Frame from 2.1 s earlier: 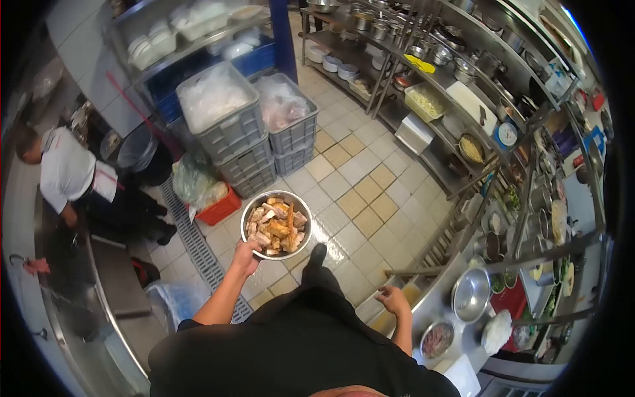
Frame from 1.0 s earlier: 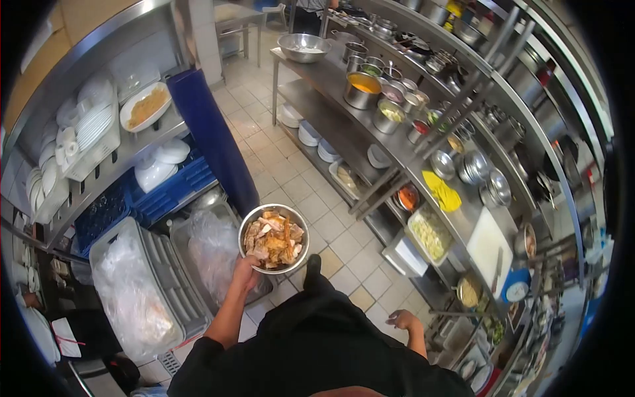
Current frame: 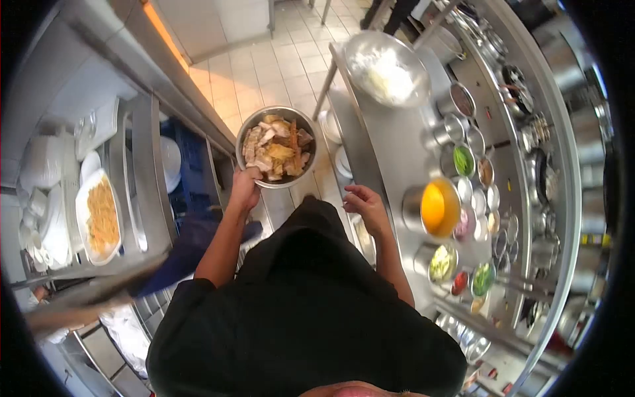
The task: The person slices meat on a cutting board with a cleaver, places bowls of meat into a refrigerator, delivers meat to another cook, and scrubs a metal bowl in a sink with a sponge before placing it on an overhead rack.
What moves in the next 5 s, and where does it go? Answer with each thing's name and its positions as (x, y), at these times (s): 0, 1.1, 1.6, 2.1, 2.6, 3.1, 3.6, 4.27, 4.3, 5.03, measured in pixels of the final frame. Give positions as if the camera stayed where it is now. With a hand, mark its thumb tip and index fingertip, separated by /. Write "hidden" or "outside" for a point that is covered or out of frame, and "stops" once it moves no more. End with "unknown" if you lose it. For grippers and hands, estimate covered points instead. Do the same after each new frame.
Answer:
small steel bowl of chopped meat: (277, 147) (287, 3) outside outside outside outside outside outside stops
left hand: (259, 175)/(258, 163) (270, 5)/(274, 4) outside outside outside outside outside outside outside outside
right hand: (348, 194)/(345, 189) (328, 11)/(327, 16) outside outside/(363, 0) (378, 15)/(378, 18) (383, 7)/(382, 9) outside outside outside outside

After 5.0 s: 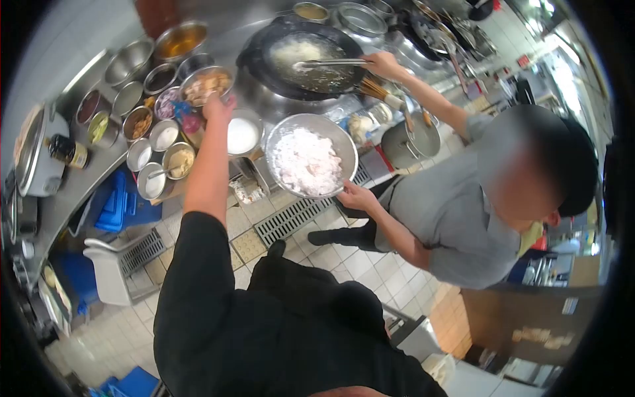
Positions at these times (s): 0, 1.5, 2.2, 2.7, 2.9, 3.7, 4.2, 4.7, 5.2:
large steel mixing bowl: (524, 229) (524, 229) (524, 229) (525, 229) (525, 227) (533, 172) (522, 125) (521, 93) (522, 77)
left hand: (218, 91)/(218, 93) (430, 245)/(426, 245) (470, 246)/(467, 246) (474, 199)/(470, 196) (474, 203)/(469, 201) (522, 175)/(520, 174) (514, 128)/(511, 128) (512, 95)/(510, 93) (514, 78)/(514, 78)
right hand: (359, 272)/(357, 270) (400, 371)/(400, 369) (486, 284)/(483, 283) (518, 229)/(513, 225) (519, 227)/(518, 225) (532, 193)/(528, 191) (517, 229)/(514, 232) (495, 175)/(491, 178) (517, 129)/(513, 131)

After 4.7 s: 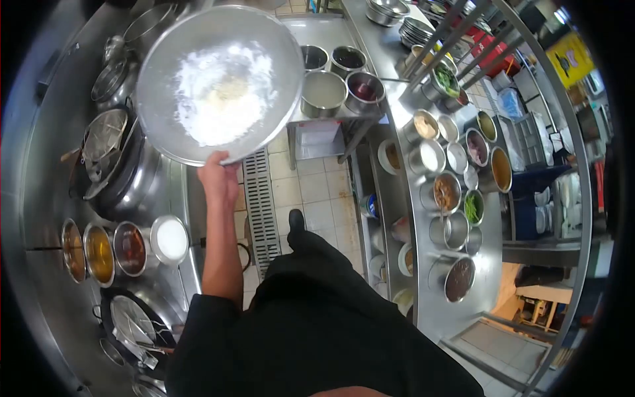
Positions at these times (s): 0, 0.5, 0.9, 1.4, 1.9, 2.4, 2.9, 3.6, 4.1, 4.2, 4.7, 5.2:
large steel mixing bowl: (220, 85) (185, 8) outside outside outside outside outside outside outside outside outside outside
left hand: (224, 153)/(219, 139) (184, 36)/(186, 33) outside outside outside outside outside outside outside outside outside outside
right hand: (395, 317)/(393, 315) (350, 144)/(347, 149) (303, 67)/(298, 73) outside outside outside outside outside outside outside outside outside

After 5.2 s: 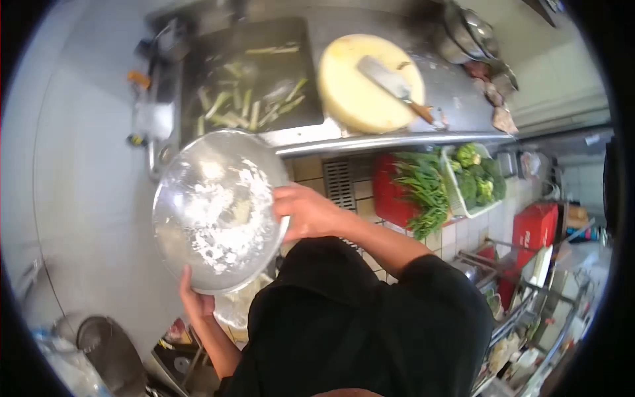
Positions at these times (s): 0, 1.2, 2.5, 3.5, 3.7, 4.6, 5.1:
large steel mixing bowl: (220, 211) (261, 85) (261, 85) (261, 85) (261, 85) (264, 97) (251, 96)
green scouring sponge: hidden hidden hidden (246, 62) (262, 84) (276, 81) (267, 89)
left hand: (179, 272)/(186, 259) (224, 20)/(225, 22) (177, 36)/(171, 39) (195, 34)/(192, 37) (170, 49)/(164, 52) (235, 118)/(234, 121) (231, 125)/(230, 122)
right hand: (280, 242)/(279, 222) (361, 88)/(369, 68) (354, 76)/(367, 59) (245, 59)/(243, 62) (259, 81)/(258, 84) (269, 90)/(279, 78) (268, 93)/(263, 90)

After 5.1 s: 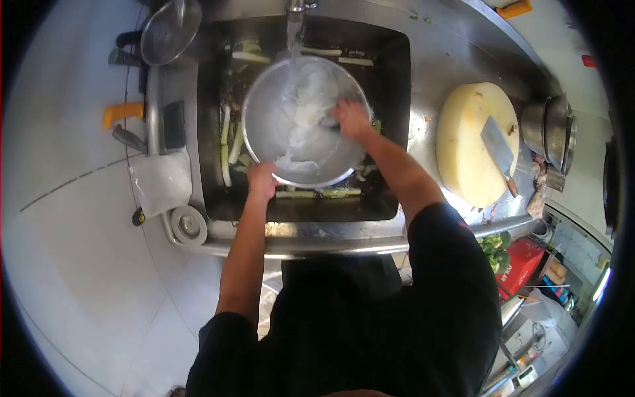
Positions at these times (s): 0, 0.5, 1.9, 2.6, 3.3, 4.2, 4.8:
large steel mixing bowl: (307, 121) (306, 124) (316, 122) (315, 121) (303, 115) (302, 109) (359, 102)
green scouring sponge: (331, 118) (317, 105) hidden (266, 89) (281, 142) (291, 145) (445, 124)
left hand: (277, 166)/(275, 159) (280, 167)/(278, 163) (286, 164)/(280, 155) (280, 165)/(271, 155) (269, 164)/(261, 150) (280, 157)/(266, 141) (351, 136)/(346, 134)
right hand: (331, 126)/(324, 117) (319, 112)/(311, 103) (332, 104)/(323, 92) (280, 95)/(274, 80) (293, 138)/(283, 126) (299, 148)/(292, 129) (432, 136)/(438, 115)

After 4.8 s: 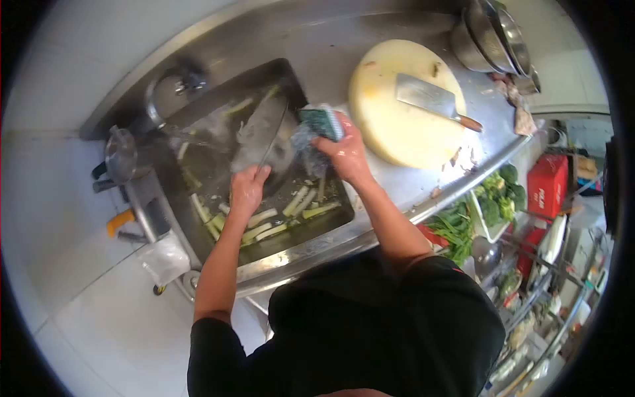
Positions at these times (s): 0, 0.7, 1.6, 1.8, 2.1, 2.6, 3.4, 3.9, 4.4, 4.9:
large steel mixing bowl: (266, 141) (215, 180) (215, 194) (213, 203) (207, 213) (193, 179) (239, 145) (226, 186) (207, 210) (255, 156)
green scouring sponge: (321, 123) (246, 163) (230, 115) (177, 155) (142, 188) hidden hidden hidden hidden hidden
left hand: (263, 174)/(262, 174) (207, 207)/(199, 183) (176, 233)/(190, 225) (183, 216)/(199, 226) (181, 231)/(197, 237) (154, 227)/(169, 212) (178, 128)/(202, 129) (186, 214)/(180, 190) (178, 241)/(167, 218) (207, 168)/(204, 156)
right hand: (312, 142)/(313, 119) (243, 166)/(247, 151) (231, 126)/(230, 125) (188, 162)/(189, 143) (151, 193)/(138, 174) (223, 112)/(224, 116) (294, 131)/(296, 143) (246, 197)/(254, 196) (171, 140)/(176, 131) (313, 183)/(317, 146)

